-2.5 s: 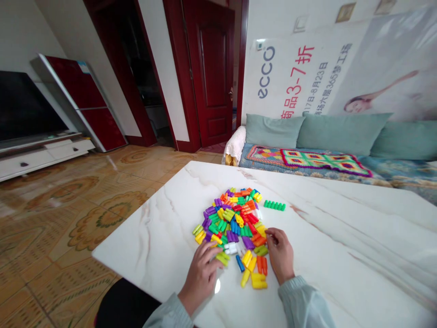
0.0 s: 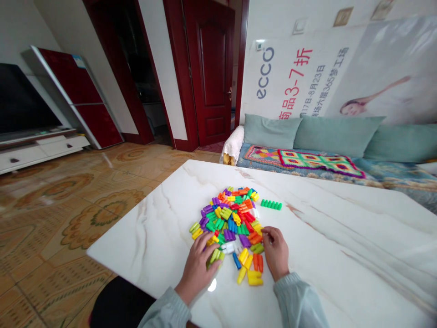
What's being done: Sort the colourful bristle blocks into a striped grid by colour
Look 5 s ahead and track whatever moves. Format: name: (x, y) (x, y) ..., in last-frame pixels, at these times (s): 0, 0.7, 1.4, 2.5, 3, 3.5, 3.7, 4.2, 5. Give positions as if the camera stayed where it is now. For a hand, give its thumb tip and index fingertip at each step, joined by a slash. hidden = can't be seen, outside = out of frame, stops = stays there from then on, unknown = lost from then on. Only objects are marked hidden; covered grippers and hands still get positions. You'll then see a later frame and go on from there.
purple three-prong block: (200, 253) (200, 253) (200, 253) (200, 253) (200, 253) (200, 253) (200, 253) (200, 253) (210, 236)
left hand: (217, 258)/(220, 247) (218, 254)/(221, 246) (211, 234)/(215, 230) unknown

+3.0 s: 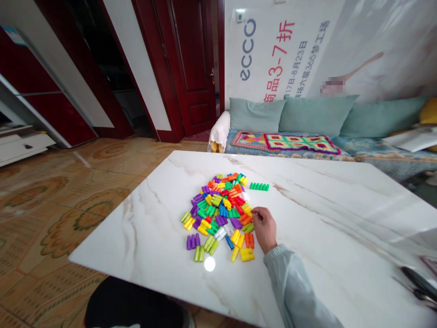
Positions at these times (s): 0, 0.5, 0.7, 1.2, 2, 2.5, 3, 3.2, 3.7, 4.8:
purple three-prong block: (193, 241) (193, 241) (193, 242) (192, 242) (202, 224) hidden hidden hidden hidden hidden
right hand: (257, 216)/(252, 214) (256, 215)/(252, 213) (255, 214)/(252, 213) (255, 214)/(252, 213) (255, 214)/(252, 213) (255, 212)/(253, 209) (253, 213)/(252, 215) (254, 209)/(252, 208) (238, 186)/(235, 184) (269, 202)/(271, 201)

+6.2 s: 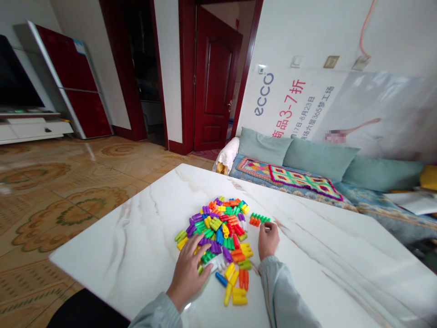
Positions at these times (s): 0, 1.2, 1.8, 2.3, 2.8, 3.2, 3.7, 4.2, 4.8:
orange three-prong block: hidden (240, 220) (261, 237) (266, 226) stops
left hand: (208, 261)/(211, 246) (208, 260)/(211, 245) (208, 261)/(211, 246) (208, 260)/(211, 245) (208, 260)/(211, 245) (208, 261)/(211, 245) (207, 259)/(211, 246) (202, 255)/(210, 254) (198, 251)/(204, 249)
right hand: (264, 224)/(264, 225) (244, 218)/(237, 221) (262, 240)/(262, 238) (268, 228)/(268, 227) (269, 229)/(269, 226) (269, 229)/(269, 228) (257, 239)/(260, 235) (253, 244)/(252, 240) (252, 243)/(251, 240)

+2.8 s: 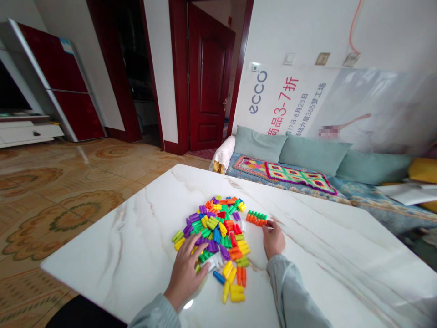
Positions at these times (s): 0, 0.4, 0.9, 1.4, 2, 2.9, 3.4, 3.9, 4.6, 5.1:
lime green block: (212, 222) (212, 222) (212, 222) (212, 222) (212, 222) (216, 222) (241, 242) (251, 235) (252, 225) (252, 226)
left hand: (206, 260)/(208, 244) (206, 260)/(208, 244) (204, 258)/(208, 245) (199, 254)/(207, 253) (195, 251)/(201, 249) (208, 225)/(217, 219) (231, 238)/(236, 237) (211, 264)/(212, 239) (208, 264)/(212, 243) (208, 264)/(212, 244)
right hand: (266, 225)/(266, 223) (265, 225)/(266, 224) (254, 236)/(257, 231) (250, 240)/(249, 237) (249, 240)/(248, 237) (247, 238)/(246, 237) (239, 242)/(236, 236) (251, 237)/(254, 234) (254, 227)/(255, 225) (254, 227)/(256, 224)

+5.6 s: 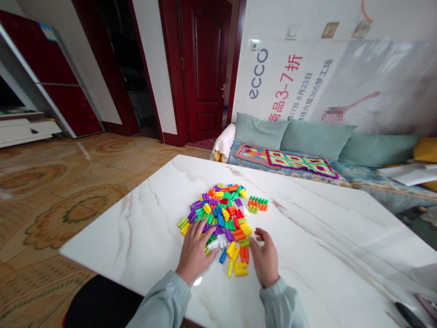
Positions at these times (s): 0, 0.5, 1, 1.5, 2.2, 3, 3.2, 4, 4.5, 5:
lime green block: hidden hidden hidden hidden hidden hidden (217, 220) (210, 223) (230, 249) (245, 245)
yellow block: (233, 251) (226, 260) (223, 266) stops
orange two-prong block: (244, 255) (240, 259) (237, 264) stops
left hand: (214, 246)/(216, 229) (213, 245)/(216, 234) (212, 240)/(212, 235) (206, 232)/(217, 220) (206, 232)/(218, 222) (214, 231)/(219, 215) (219, 229)/(219, 216) (214, 223)/(217, 215) (234, 251)/(233, 246) (210, 234)/(220, 224)
right hand: (253, 237)/(256, 230) (235, 252)/(231, 250) (231, 256)/(225, 251) (229, 255)/(226, 254) (229, 254)/(225, 255) (229, 254)/(225, 255) (229, 254)/(225, 256) (230, 253)/(226, 253) (235, 254)/(237, 239) (244, 249)/(246, 242)

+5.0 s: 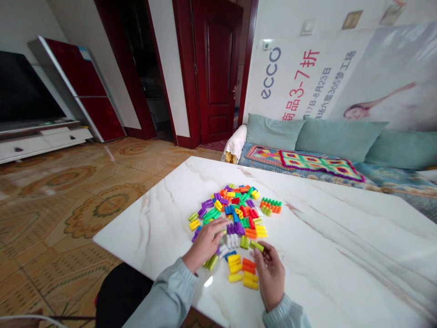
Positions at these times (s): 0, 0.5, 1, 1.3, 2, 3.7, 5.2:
lime green block: (257, 246) (239, 227) hidden hidden hidden hidden hidden
yellow block: (235, 263) (235, 263) (235, 263) (228, 264) (234, 250) hidden hidden
left hand: (222, 233)/(232, 224) (203, 250)/(206, 247) (213, 269)/(214, 248) (211, 265)/(218, 254) (220, 245)/(228, 237) (244, 200)/(252, 195) (231, 191)/(232, 182)
right hand: (256, 250)/(258, 244) (246, 235)/(247, 224) (231, 287)/(233, 257) (230, 277)/(224, 254) (231, 242)/(226, 236) unknown

